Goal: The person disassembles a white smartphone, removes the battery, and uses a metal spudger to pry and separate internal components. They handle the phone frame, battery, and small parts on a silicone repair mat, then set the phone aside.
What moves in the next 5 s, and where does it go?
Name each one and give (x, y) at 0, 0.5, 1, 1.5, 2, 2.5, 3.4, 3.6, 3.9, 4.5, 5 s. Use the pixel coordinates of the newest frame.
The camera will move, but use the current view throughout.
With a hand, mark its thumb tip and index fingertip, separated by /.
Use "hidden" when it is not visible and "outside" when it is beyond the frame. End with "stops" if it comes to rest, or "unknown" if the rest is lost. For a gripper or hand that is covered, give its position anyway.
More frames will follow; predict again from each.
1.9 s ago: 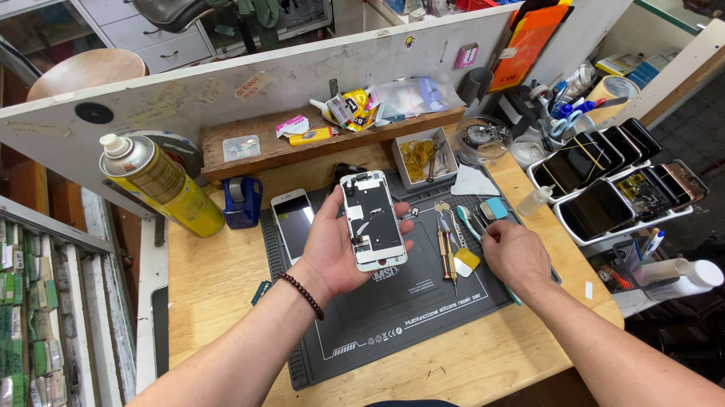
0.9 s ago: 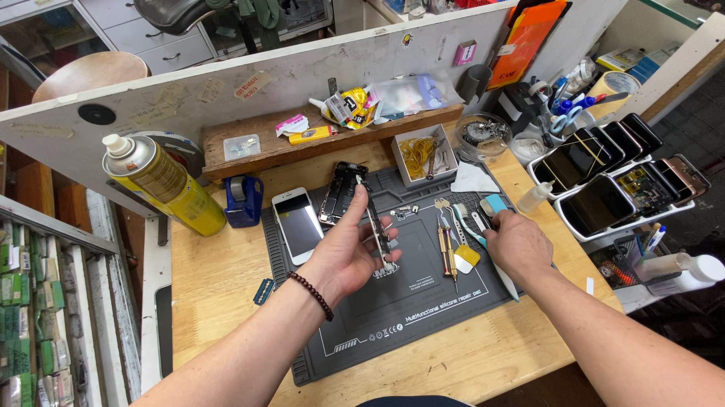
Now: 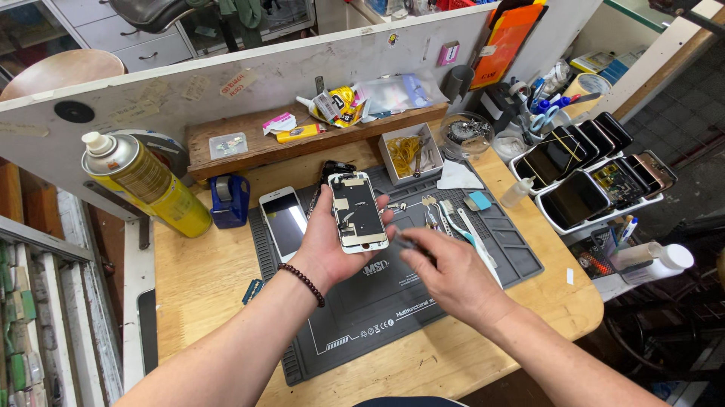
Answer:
white phone screen assembly: (358, 213) (353, 213) (358, 218) (359, 220) (362, 221) (364, 220) (360, 216) (362, 217) (368, 224) stops
metal tweezers: (410, 244) (401, 249) (398, 251) (393, 251) (394, 256) (394, 253) (412, 242) (413, 233) (404, 233) (385, 235) (386, 237)
left hand: (322, 186)/(371, 188) (317, 187)/(366, 189) (330, 191)/(378, 198) (340, 195)/(381, 199) (344, 192)/(386, 201) (344, 193)/(385, 198) (333, 188)/(376, 198) (334, 191)/(372, 200) (341, 201)/(367, 202) (359, 197)/(377, 200) (360, 197)/(382, 202)
right hand: (408, 253)/(406, 238) (397, 256)/(397, 246) (400, 259)/(396, 248) (397, 261)/(394, 256) (395, 265)/(391, 256) (395, 261)/(394, 253) (399, 247)/(397, 246) (409, 247)/(407, 237) (404, 241)/(391, 240) (391, 250)/(377, 246) (390, 251)/(375, 246)

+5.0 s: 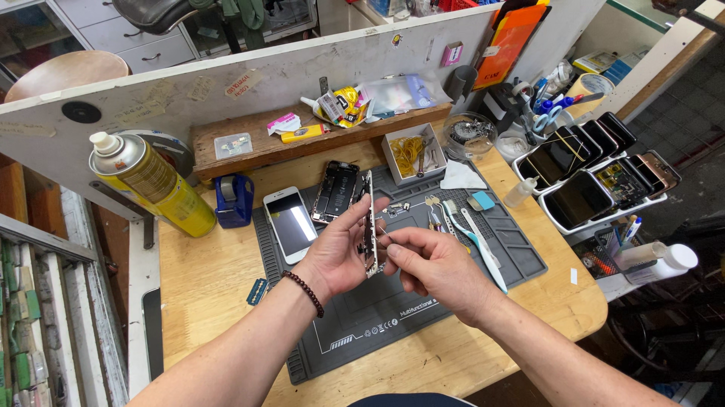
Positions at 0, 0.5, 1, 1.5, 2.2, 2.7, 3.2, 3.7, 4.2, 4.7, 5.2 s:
white phone screen assembly: (370, 224) (375, 229) (372, 234) (379, 236) (380, 239) (384, 237) (382, 236) (383, 235) (385, 234) (386, 236) (397, 229)
metal tweezers: (390, 237) (392, 226) (390, 225) (409, 210) (411, 213) (411, 208) (411, 209) (412, 208) (410, 207) (413, 207) (433, 208)
left hand: (363, 197)/(385, 202) (370, 202)/(393, 209) (366, 202)/(392, 208) (383, 206)/(387, 212) (385, 209)/(389, 218) (385, 206)/(398, 217) (386, 206)/(395, 215) (386, 205)/(393, 216) (386, 202)/(396, 211) (390, 203)/(398, 209) (395, 219)/(401, 207)
right hand: (393, 251)/(379, 246) (396, 236)/(383, 232) (393, 238)/(379, 234) (417, 218)/(402, 212) (414, 223)/(400, 214) (414, 216)/(399, 208) (416, 217)/(399, 209) (414, 216)/(401, 210) (413, 215)/(399, 208) (417, 215)/(402, 209) (426, 217)/(422, 220)

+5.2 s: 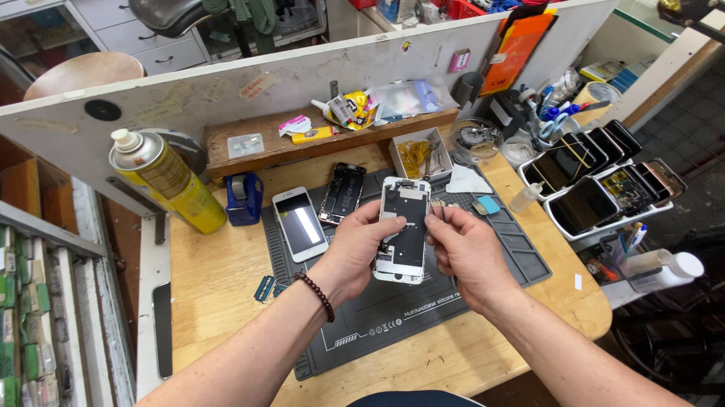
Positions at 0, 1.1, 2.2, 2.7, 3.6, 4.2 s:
white phone screen assembly: (402, 231) (392, 246) (376, 223) (376, 228) (381, 226) (385, 246)
metal tweezers: (438, 211) (421, 205) (396, 219) (415, 238) (414, 237) (424, 224)
left hand: (401, 221)/(407, 209) (368, 209)/(411, 224) (365, 206)/(370, 212) (370, 222)/(365, 220) (383, 224)/(378, 208) (377, 226)/(389, 232)
right hand: (432, 219)/(427, 223) (409, 218)/(407, 182) (406, 224)/(396, 217) (410, 245)/(408, 237) (410, 241)/(408, 235) (407, 225)/(405, 219)

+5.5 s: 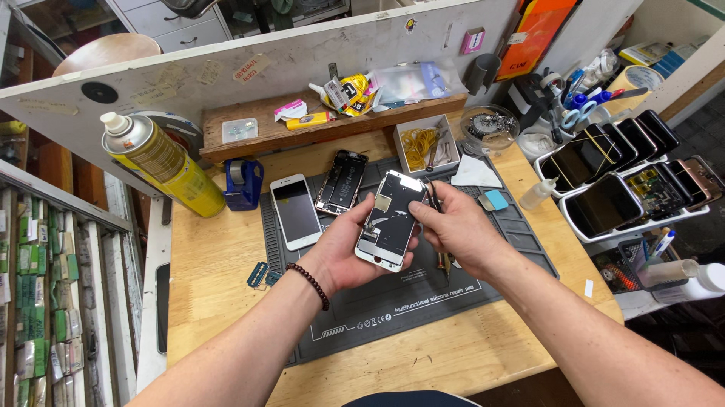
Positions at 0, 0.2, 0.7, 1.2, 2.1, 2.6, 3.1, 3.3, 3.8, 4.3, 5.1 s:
white phone screen assembly: (391, 222) (396, 223) (400, 254) (395, 249) (394, 251) (402, 243) (408, 253) (409, 235) (387, 214) (384, 214) (365, 212)
metal tweezers: (434, 199) (436, 200) (439, 232) (429, 239) (428, 241) (442, 230) (449, 234) (454, 235) (407, 243) (402, 235) (408, 240)
left hand: (371, 194)/(410, 208) (375, 204)/(410, 215) (378, 239)/(394, 239) (369, 256)/(366, 247) (362, 252)/(361, 252) (369, 245)/(370, 236) (396, 221)/(430, 243) (396, 207)/(422, 223) (381, 194)/(402, 207) (380, 191)/(393, 204) (393, 195)/(352, 193)
right hand: (411, 206)/(411, 206) (417, 206)/(420, 210) (419, 245)/(424, 251) (407, 244)/(412, 250) (407, 244)/(415, 253) (423, 236)/(429, 242) (429, 239)/(430, 244) (454, 224)/(443, 229) (407, 252)/(402, 239) (403, 243)/(402, 234) (409, 249)/(402, 238)

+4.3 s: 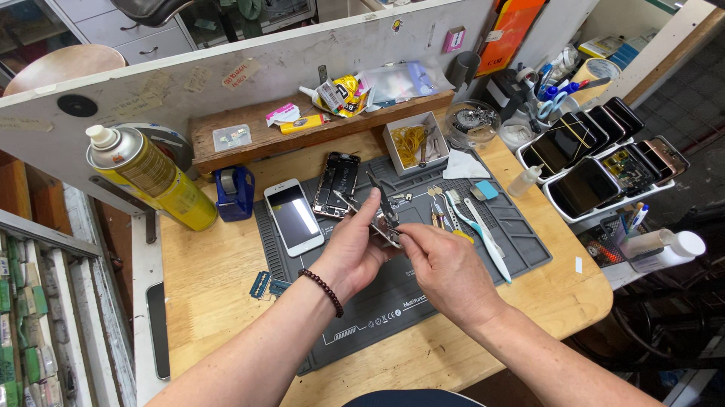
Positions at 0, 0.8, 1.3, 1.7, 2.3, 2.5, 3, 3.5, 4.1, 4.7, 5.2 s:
white phone screen assembly: (377, 214) (358, 213) (356, 213) (360, 212) (384, 214) (384, 213) (386, 213) (389, 212) (396, 225) (400, 231) (408, 238)
metal tweezers: (400, 232) (404, 237) (405, 236) (409, 235) (390, 234) (393, 235) (388, 237) (384, 236) (429, 193) (441, 205) (448, 219)
left hand: (372, 191)/(385, 203) (386, 194)/(343, 195) (383, 196)/(344, 199) (377, 194)/(361, 197) (364, 190)/(407, 194) (363, 187)/(405, 189) (365, 190)/(410, 197) (368, 189)/(410, 194) (379, 196)/(417, 207) (385, 201)/(419, 216) (388, 208)/(420, 221)
right hand: (403, 240)/(400, 231) (407, 245)/(398, 235) (411, 241)/(400, 235) (405, 242)/(398, 234) (396, 246)/(393, 233) (396, 247)/(394, 234) (391, 250)/(390, 238) (388, 246)/(385, 236) (419, 202)/(424, 178) (420, 213)/(434, 199) (418, 231)/(426, 234)

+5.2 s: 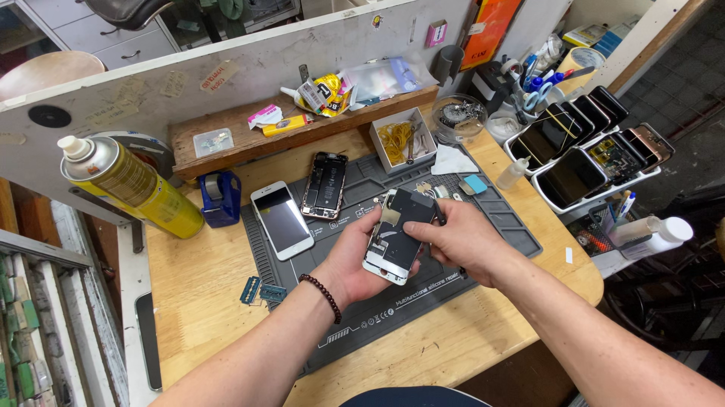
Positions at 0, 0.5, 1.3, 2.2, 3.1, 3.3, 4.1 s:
metal tweezers: (438, 215) (435, 207) (436, 204) (429, 200) (434, 204) (435, 204) (436, 211)
right hand: (409, 228)/(417, 230) (408, 217)/(412, 217) (410, 213)/(409, 214) (407, 207)/(408, 216) (412, 212)/(417, 221) (411, 214)/(416, 224) (413, 221)/(422, 208)

